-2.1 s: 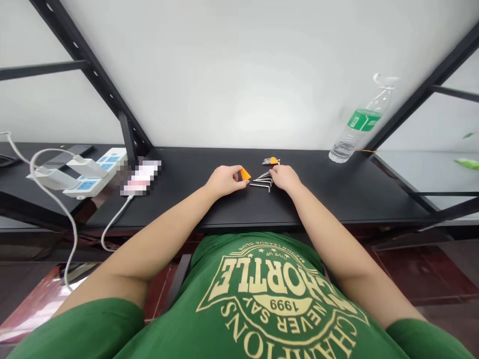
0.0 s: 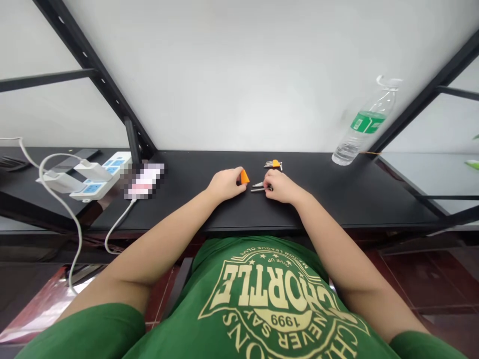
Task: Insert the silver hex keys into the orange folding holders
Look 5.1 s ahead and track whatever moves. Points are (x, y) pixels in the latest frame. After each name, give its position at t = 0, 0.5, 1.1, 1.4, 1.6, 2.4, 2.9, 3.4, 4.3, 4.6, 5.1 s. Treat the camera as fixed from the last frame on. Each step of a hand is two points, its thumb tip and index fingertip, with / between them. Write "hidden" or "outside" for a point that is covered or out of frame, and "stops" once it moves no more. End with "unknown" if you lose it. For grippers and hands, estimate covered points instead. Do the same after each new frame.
left hand: (245, 185)/(242, 181) (247, 186)/(244, 181) (251, 190)/(246, 184) (250, 187)/(247, 180) (250, 186)/(249, 171) (248, 186)/(249, 174) (248, 186)/(248, 175) (248, 187)/(248, 177) (249, 188)/(247, 182) stops
right hand: (268, 190)/(267, 191) (268, 185)/(264, 186) (256, 184)/(254, 180) (253, 185)/(256, 185) (249, 186)/(256, 189) (271, 187)/(269, 189) (269, 189)/(269, 189) (267, 181)/(264, 184) (268, 183)/(264, 184) (270, 186)/(269, 190) (266, 184)/(262, 186)

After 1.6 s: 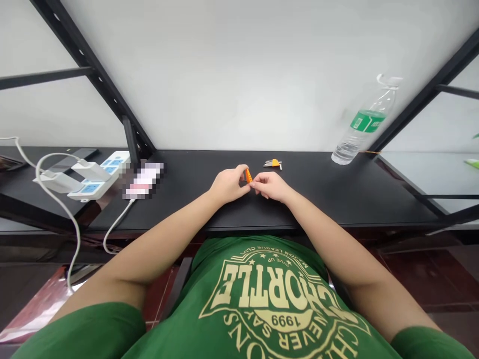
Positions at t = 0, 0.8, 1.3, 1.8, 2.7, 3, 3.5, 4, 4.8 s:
left hand: (249, 185)/(248, 171) (248, 185)/(248, 173) (247, 185)/(248, 174) (248, 186)/(247, 177) (248, 187)/(246, 181) (247, 186)/(244, 182) (248, 188)/(246, 183) (248, 188)/(245, 184) (250, 187)/(248, 180)
right hand: (248, 185)/(255, 188) (270, 187)/(268, 188) (269, 188)/(268, 188) (266, 181)/(263, 184) (267, 183)/(264, 183) (270, 185)/(269, 189) (265, 184)/(262, 185) (264, 182)/(258, 185) (257, 181)/(257, 183)

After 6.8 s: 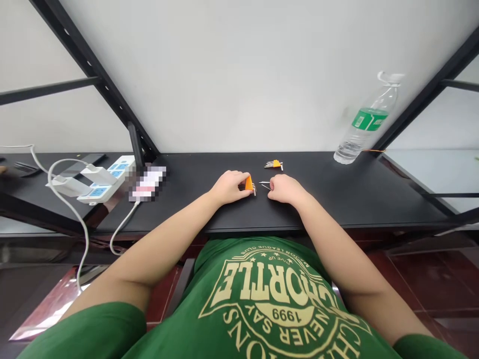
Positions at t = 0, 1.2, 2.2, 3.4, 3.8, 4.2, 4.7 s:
set of silver hex keys: (265, 184) (264, 182) (266, 183) (256, 183) (255, 183) (255, 192) (258, 190)
right hand: (272, 194)/(273, 193) (270, 181)/(267, 182) (273, 191)/(273, 191) (264, 182)/(261, 188) (262, 182)/(260, 188) (259, 186)/(253, 189) (254, 178)/(257, 185)

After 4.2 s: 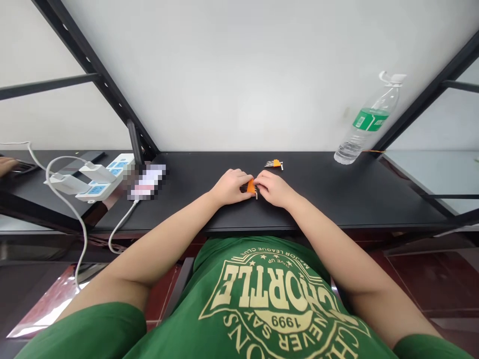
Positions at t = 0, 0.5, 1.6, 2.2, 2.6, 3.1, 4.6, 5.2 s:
right hand: (260, 186)/(253, 188) (255, 177)/(257, 184) (266, 188)/(265, 188) (264, 182)/(261, 186) (262, 180)/(259, 187) (260, 181)/(253, 183) (262, 182)/(259, 186) (250, 175)/(255, 175)

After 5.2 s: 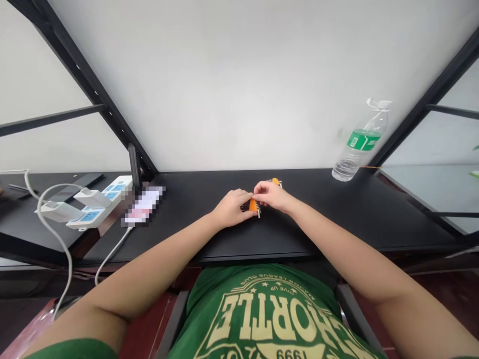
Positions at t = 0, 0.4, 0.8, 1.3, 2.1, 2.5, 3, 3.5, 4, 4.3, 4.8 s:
orange hex key holder: (253, 206) (244, 199) (231, 192) (228, 193) (227, 184) stops
orange hex key holder: (275, 181) (274, 181) (273, 182) (264, 182) (262, 185) (259, 187) (259, 186) (257, 190) (258, 189) stops
set of silver hex keys: (258, 209) (249, 202) (236, 195) (232, 196) (220, 189) stops
set of silver hex keys: (268, 184) (266, 183) (265, 183) (258, 182) (257, 187) (260, 186) (264, 184) (253, 190) (253, 190) (253, 189) (255, 187)
left hand: (257, 211)/(256, 202) (249, 206)/(248, 197) (234, 197)/(234, 189) (232, 195)/(231, 189) (254, 197)/(257, 183) (260, 192)/(260, 180) (260, 190)/(263, 175) (256, 194)/(253, 193) stops
right hand: (250, 197)/(256, 196) (259, 186)/(263, 190) (271, 186)/(272, 183) (267, 186)/(263, 179) (269, 189)/(262, 183) (266, 188)/(257, 185) (262, 185)/(264, 184) (261, 192)/(263, 190) (262, 191)/(262, 192) (261, 189)/(263, 193) (259, 187)/(266, 194)

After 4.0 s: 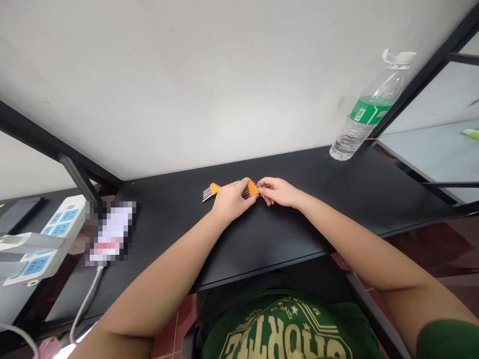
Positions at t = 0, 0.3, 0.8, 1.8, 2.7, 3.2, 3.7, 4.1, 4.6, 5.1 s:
set of silver hex keys: (247, 192) (247, 191) (250, 189) (267, 191) (266, 202) (265, 196) (264, 194) (265, 194) (264, 196) (258, 200)
left hand: (255, 194)/(252, 191) (255, 193)/(251, 190) (254, 193)/(249, 192) (250, 191)/(243, 190) (262, 198)/(255, 192) (261, 196)/(254, 191) (250, 188)/(241, 189) stops
right hand: (258, 191)/(258, 191) (256, 189)/(259, 192) (254, 188)/(263, 194) (275, 188)/(287, 191) (257, 188)/(258, 191) (259, 183)/(268, 188) (274, 182)/(280, 188) (279, 186)/(286, 190) (276, 191)/(276, 191) (265, 205)/(267, 201)

